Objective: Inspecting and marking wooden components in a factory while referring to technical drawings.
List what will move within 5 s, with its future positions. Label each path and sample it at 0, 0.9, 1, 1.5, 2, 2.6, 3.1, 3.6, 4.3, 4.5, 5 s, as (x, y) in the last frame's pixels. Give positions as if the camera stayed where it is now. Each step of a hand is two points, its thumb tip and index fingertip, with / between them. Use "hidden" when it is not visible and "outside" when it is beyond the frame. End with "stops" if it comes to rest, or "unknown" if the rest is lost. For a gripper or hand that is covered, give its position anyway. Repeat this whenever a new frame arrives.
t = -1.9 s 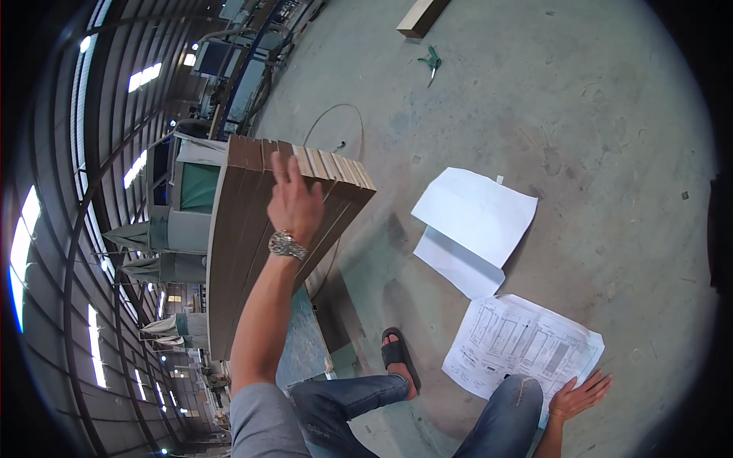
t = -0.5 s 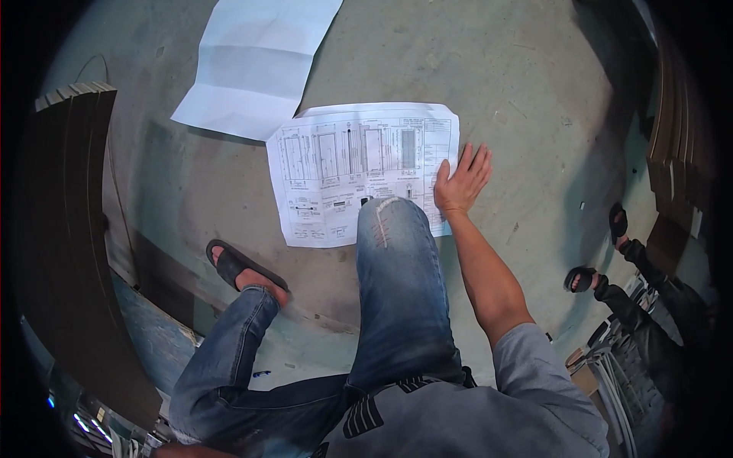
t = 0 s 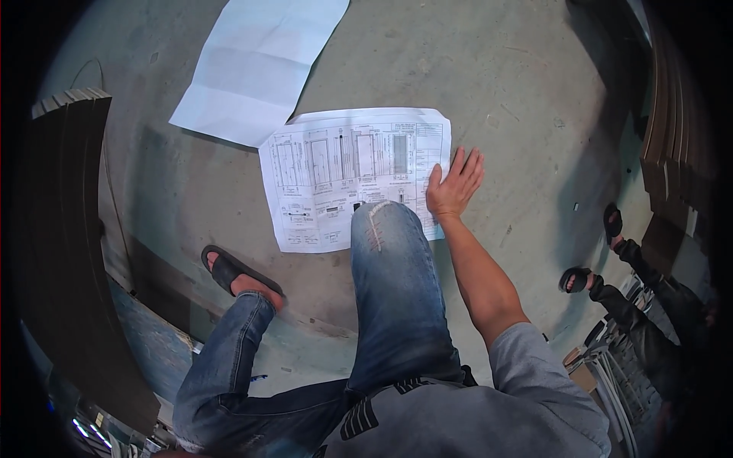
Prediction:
stapled set of technical drawings: (353, 174) (353, 174) (353, 174) (353, 174) (353, 174) (353, 174) (353, 174) (353, 174) (363, 178) (362, 183) (367, 208)

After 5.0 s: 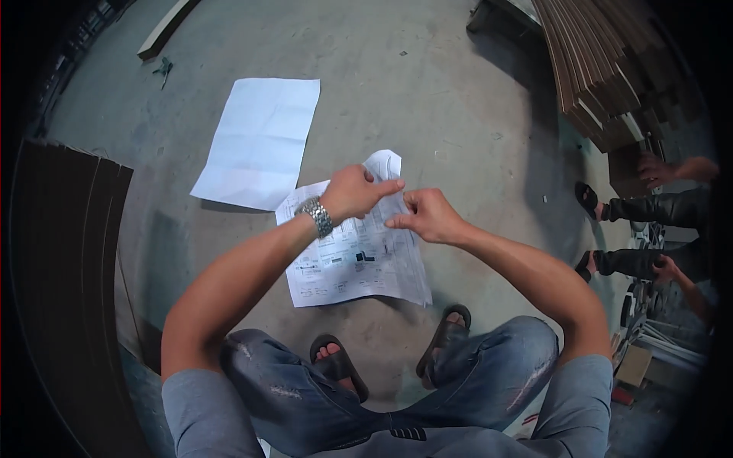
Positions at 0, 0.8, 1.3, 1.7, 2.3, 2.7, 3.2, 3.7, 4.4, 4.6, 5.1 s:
stapled set of technical drawings: (353, 240) (365, 241) (371, 248) (373, 242) (371, 242) (372, 242) (371, 242) (372, 242) (370, 246) (367, 246) (368, 240)
left hand: (395, 189)/(373, 197) (369, 209)/(362, 227) (254, 214)/(255, 215) (194, 216)/(193, 212) (181, 203)/(182, 193) (183, 202)/(185, 191) (184, 199)/(185, 190) (186, 201)/(189, 190) (203, 205)/(202, 193) (200, 207)/(200, 196) (185, 203)/(187, 191)
right hand: (391, 222)/(418, 219) (419, 220)/(412, 209) (433, 234)/(433, 227) (436, 212)/(436, 207) (434, 211)/(434, 207) (433, 211)/(433, 208) (433, 211)/(433, 207) (434, 211)/(434, 207) (440, 209)/(437, 205) (437, 210)/(434, 205) (429, 210)/(431, 207)

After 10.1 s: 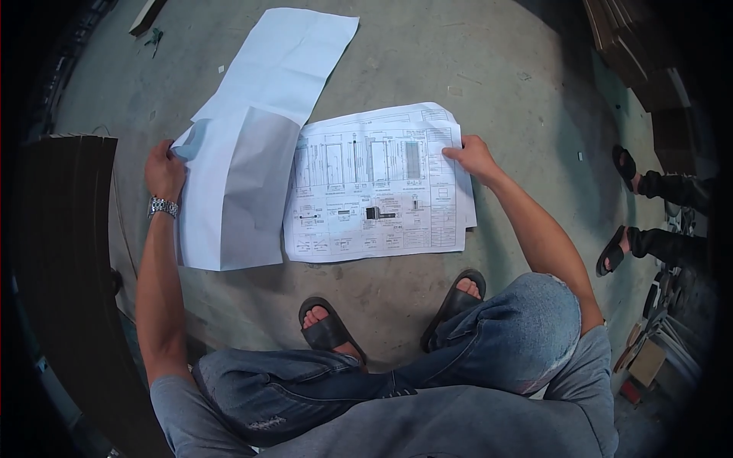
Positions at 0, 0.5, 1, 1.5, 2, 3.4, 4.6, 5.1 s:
stapled set of technical drawings: (370, 184) (368, 185) (368, 185) (368, 185) (370, 185) (368, 180) (375, 170) (375, 170)
left hand: (168, 151)/(171, 141) (168, 151)/(171, 141) (168, 151)/(172, 142) (168, 152)/(172, 142) (170, 152)/(173, 143) (186, 164)/(186, 162) (125, 161)/(113, 149) (113, 163)/(101, 149)

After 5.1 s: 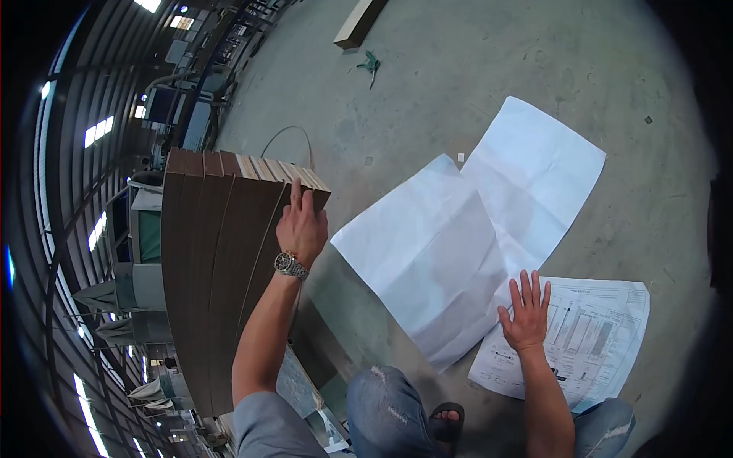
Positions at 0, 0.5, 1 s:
left hand: (322, 215)/(309, 196) (338, 221)/(325, 206) (336, 216)/(323, 202)

